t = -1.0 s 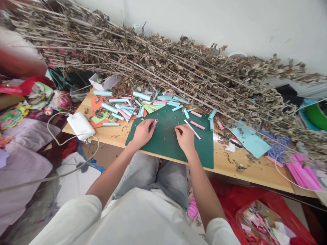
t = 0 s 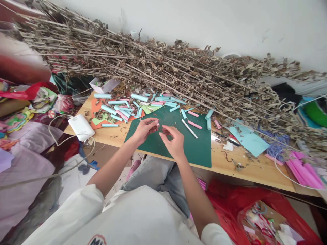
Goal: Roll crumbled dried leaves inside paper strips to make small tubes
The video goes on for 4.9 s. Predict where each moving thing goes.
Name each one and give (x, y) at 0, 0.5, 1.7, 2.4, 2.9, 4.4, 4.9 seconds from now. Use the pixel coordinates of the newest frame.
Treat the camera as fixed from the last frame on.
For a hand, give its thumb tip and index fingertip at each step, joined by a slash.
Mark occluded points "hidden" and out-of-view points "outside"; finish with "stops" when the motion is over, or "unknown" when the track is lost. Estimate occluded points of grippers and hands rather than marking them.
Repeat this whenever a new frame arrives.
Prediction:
pink paper tube: (157, 125) (163, 130) (158, 132) (160, 132) (155, 124) (153, 118) (155, 125)
thin white stick: (190, 129) (190, 129) (190, 129) (190, 129) (190, 129) (160, 132) (160, 135)
left hand: (159, 122)/(159, 121) (164, 127)/(163, 126) (162, 119)/(162, 122) (161, 119)/(162, 123) (157, 114)/(156, 120) (153, 111)/(154, 116) (153, 107)/(156, 117)
right hand: (163, 133)/(162, 126) (162, 132)/(164, 129) (157, 138)/(156, 135) (160, 137)/(159, 135) (187, 131)/(188, 126) (164, 140)/(162, 134) (163, 140)/(160, 135)

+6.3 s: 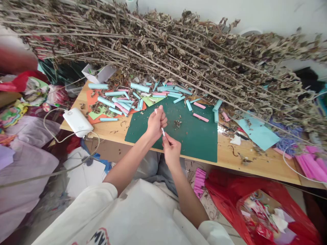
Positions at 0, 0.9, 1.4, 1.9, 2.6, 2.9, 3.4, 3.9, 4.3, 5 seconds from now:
pink paper tube: (160, 124) (154, 121) (151, 119) stops
thin white stick: (163, 133) (198, 121) (200, 125) stops
clump of dried leaf bits: (177, 124) (177, 124) (177, 124) (177, 124) (160, 104) (177, 122) stops
left hand: (165, 104)/(161, 115) (158, 115)/(160, 113) (134, 93)/(135, 89) (117, 78)/(116, 79) (154, 104)/(159, 103) (175, 123)/(179, 121) (177, 122)/(176, 119) (176, 124)/(176, 122) (175, 121)/(173, 118) (177, 122)/(175, 120)
right hand: (164, 136)/(160, 133) (201, 127)/(200, 124) (184, 127)/(184, 122) (186, 129)/(185, 125) (184, 128)/(182, 124) (177, 125)/(181, 116) (177, 123)/(178, 118) (177, 125)/(175, 123) (180, 123)/(180, 122) (181, 122)/(182, 121)

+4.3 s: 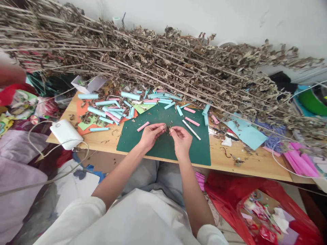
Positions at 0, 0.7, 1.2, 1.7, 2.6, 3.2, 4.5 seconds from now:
left hand: (165, 127)/(164, 125) (167, 128)/(165, 126) (168, 132)/(169, 129) stops
right hand: (170, 129)/(171, 128) (171, 128)/(172, 127) (168, 132)/(168, 129) (177, 128)/(174, 124) (170, 130)/(167, 127) (168, 131)/(170, 120) (170, 125)/(170, 123)

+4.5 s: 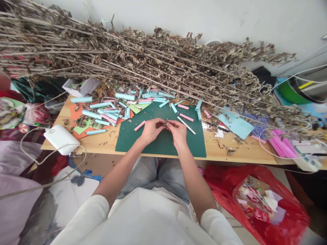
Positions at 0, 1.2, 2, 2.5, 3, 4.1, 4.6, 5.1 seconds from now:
left hand: (164, 127)/(166, 124) (157, 129)/(162, 126) (156, 121)/(164, 122) (162, 114)/(173, 114) (156, 105)/(167, 101) (155, 104)/(164, 97) (148, 110)/(166, 105) (159, 111)/(166, 109)
right hand: (166, 123)/(166, 121) (168, 126)/(164, 124) (166, 127)/(163, 123) (158, 117)/(158, 105) (158, 111)/(161, 96) (161, 110)/(171, 94) (180, 105)/(175, 89) (166, 121)/(165, 118)

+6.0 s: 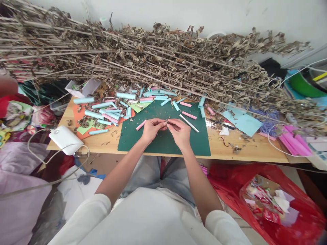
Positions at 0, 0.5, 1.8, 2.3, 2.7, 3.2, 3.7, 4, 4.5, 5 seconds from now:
left hand: (168, 123)/(166, 122) (167, 124)/(167, 122) (168, 120)/(167, 120) (166, 121)/(167, 121) (166, 122)/(166, 123) (165, 119)/(164, 120) (167, 122)/(166, 121) (164, 122)/(165, 120) (161, 122)/(165, 122) (157, 120)/(157, 123)

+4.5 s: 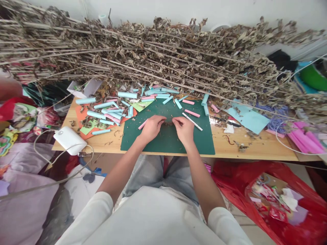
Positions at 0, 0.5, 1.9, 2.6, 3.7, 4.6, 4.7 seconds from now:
pink paper tube: (142, 125) hidden (156, 123) (165, 122) (165, 124) (162, 123) (162, 124)
left hand: (163, 121)/(168, 120) (160, 118)/(160, 122) (158, 124)/(158, 122) (168, 124)/(169, 122) (164, 126)/(167, 122) (164, 124)/(164, 123) (164, 124)/(164, 122)
right hand: (174, 120)/(171, 120) (175, 121)/(173, 123) (172, 123)/(170, 121) (170, 121)/(169, 122) (165, 125)/(168, 122) (177, 123)/(177, 118) (187, 121)/(187, 117)

